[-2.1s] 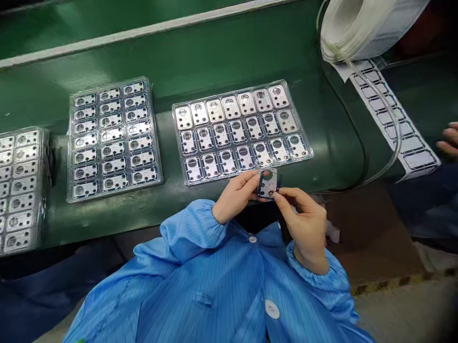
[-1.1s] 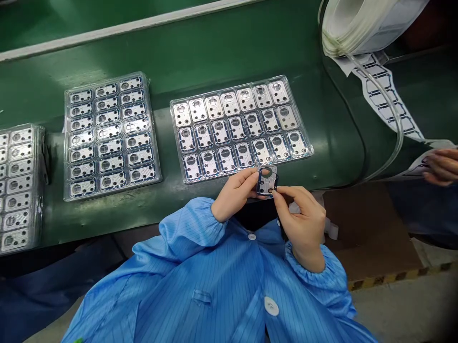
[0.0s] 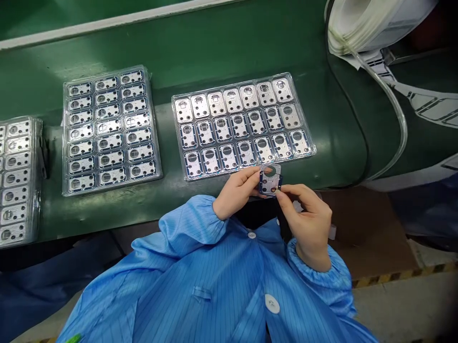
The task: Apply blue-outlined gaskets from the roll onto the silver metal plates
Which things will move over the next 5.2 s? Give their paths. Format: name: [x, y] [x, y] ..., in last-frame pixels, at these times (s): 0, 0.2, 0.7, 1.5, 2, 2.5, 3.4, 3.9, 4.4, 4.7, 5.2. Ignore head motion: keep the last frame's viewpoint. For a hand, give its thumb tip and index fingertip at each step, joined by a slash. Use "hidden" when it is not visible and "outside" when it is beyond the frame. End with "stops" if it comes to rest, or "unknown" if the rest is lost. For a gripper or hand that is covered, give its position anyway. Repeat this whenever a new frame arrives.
silver metal plate: [270, 179] [270, 179] [270, 179] [269, 179] [269, 179] [270, 176] [268, 170] [269, 171] [271, 173] [274, 176] [275, 178]
left hand: [268, 172]/[277, 172] [268, 171]/[277, 173] [269, 171]/[277, 172] [268, 171]/[276, 173] [268, 172]/[276, 173] [272, 189]/[273, 172] [274, 184]/[267, 169] [277, 184]/[269, 170] [279, 186]/[270, 172] [280, 190]/[273, 175] [281, 191]/[273, 176]
right hand: [278, 193]/[276, 192] [277, 193]/[276, 192] [278, 192]/[276, 191] [276, 192]/[274, 190] [275, 192]/[275, 189] [283, 197]/[273, 186] [282, 195]/[274, 180] [288, 193]/[275, 177] [295, 182]/[288, 173] [279, 182]/[279, 182] [283, 181]/[279, 185]

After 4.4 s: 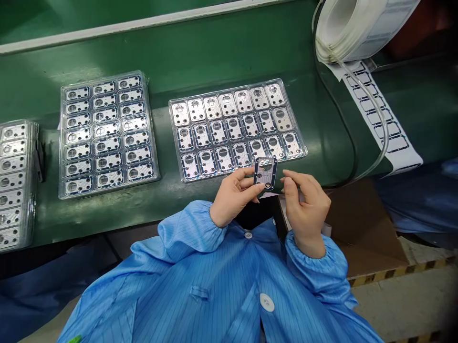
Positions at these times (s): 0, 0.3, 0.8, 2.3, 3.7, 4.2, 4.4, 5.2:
silver metal plate: [265, 173] [268, 176] [269, 179] [253, 187] [280, 114] stops
blue-outlined gasket: [265, 174] [268, 176] [269, 179] [253, 187] [280, 114] stops
blue-outlined gasket: hidden hidden hidden hidden hidden [415, 170] [415, 170] [420, 156]
white gasket backing strip: [379, 116] [379, 116] [379, 116] [379, 116] [379, 116] [363, 122] [368, 127] [378, 111]
left hand: [272, 186]/[264, 172] [274, 189]/[267, 176] [274, 191]/[267, 176] [255, 171]/[254, 180] [254, 177]/[253, 176] [359, 203]/[358, 201] [403, 195]/[413, 175] [419, 152]/[417, 153]
right hand: [288, 182]/[281, 174] [273, 182]/[273, 182] [276, 181]/[273, 185] [261, 195]/[254, 182] [372, 148]/[364, 144] [410, 166]/[417, 154] [444, 169]/[447, 148] outside/[451, 149]

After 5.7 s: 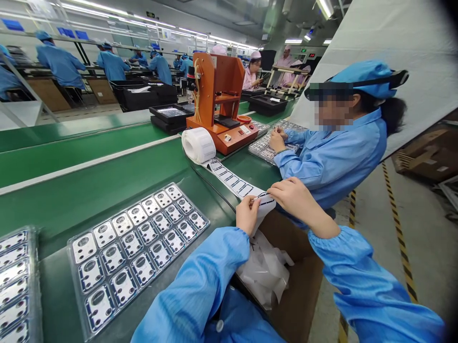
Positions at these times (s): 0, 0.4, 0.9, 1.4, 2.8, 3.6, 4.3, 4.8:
silver metal plate: [84, 247] [84, 247] [84, 247] hidden [77, 246] [185, 271] [188, 270] [190, 270]
blue-outlined gasket: [265, 198] [271, 204] [288, 235] [232, 250] [204, 261] [196, 268] [198, 267] [196, 270]
left hand: [259, 199]/[259, 200] [260, 197]/[260, 198] [258, 213]/[256, 209] [131, 224]/[130, 217] [81, 247]/[79, 239] [175, 272]/[188, 269] [178, 273]/[190, 267] [179, 274]/[190, 267]
right hand: [270, 193]/[270, 195] [284, 203]/[281, 208] [290, 238]/[287, 236] [234, 253]/[230, 253] [206, 267]/[202, 269] [192, 279]/[194, 276] [195, 282]/[194, 281] [194, 282]/[192, 282]

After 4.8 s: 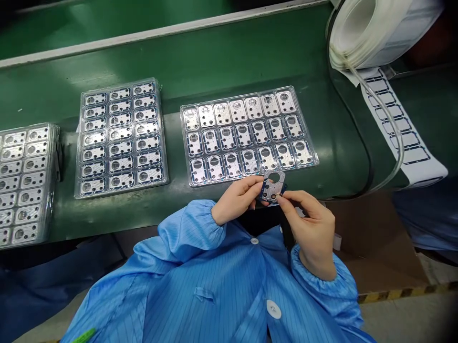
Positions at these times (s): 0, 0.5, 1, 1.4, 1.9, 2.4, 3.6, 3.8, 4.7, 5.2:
silver metal plate: [273, 187] [272, 187] [272, 186] [272, 187] [272, 186] [272, 185] [272, 183] [271, 182] [269, 178] [270, 178]
left hand: [266, 184]/[274, 185] [268, 184]/[276, 185] [269, 184]/[276, 184] [268, 183]/[273, 187] [270, 183]/[275, 186] [271, 183]/[275, 186] [276, 188]/[272, 186] [278, 195]/[270, 184] [274, 187]/[267, 179] [271, 188]/[266, 178]

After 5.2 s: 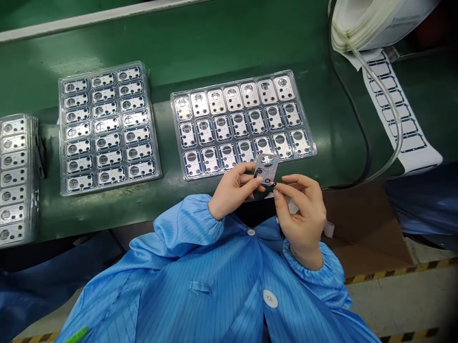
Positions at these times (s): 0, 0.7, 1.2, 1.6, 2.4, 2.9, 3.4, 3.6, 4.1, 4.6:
right hand: [276, 193]/[272, 185] [279, 190]/[274, 182] [279, 191]/[274, 184] [279, 190]/[274, 182] [280, 188]/[272, 176] [284, 181]/[280, 170] [276, 180]/[274, 176] [280, 179]/[283, 166] [280, 179]/[281, 178] [283, 178]/[284, 177]

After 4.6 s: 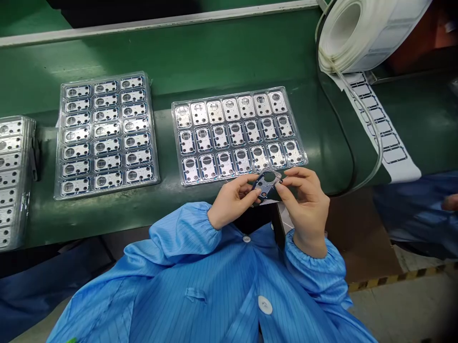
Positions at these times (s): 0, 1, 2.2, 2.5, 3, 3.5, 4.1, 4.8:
left hand: [265, 192]/[262, 179] [265, 192]/[262, 179] [268, 194]/[263, 181] [269, 196]/[266, 183] [267, 195]/[266, 187] [264, 196]/[266, 191] [265, 197]/[267, 191] [267, 188]/[258, 184]
right hand: [278, 185]/[279, 184] [276, 182]/[277, 182] [272, 183]/[273, 192] [275, 184]/[274, 188] [270, 178]/[269, 176] [273, 178]/[273, 181] [272, 177]/[271, 179] [268, 182]/[268, 183]

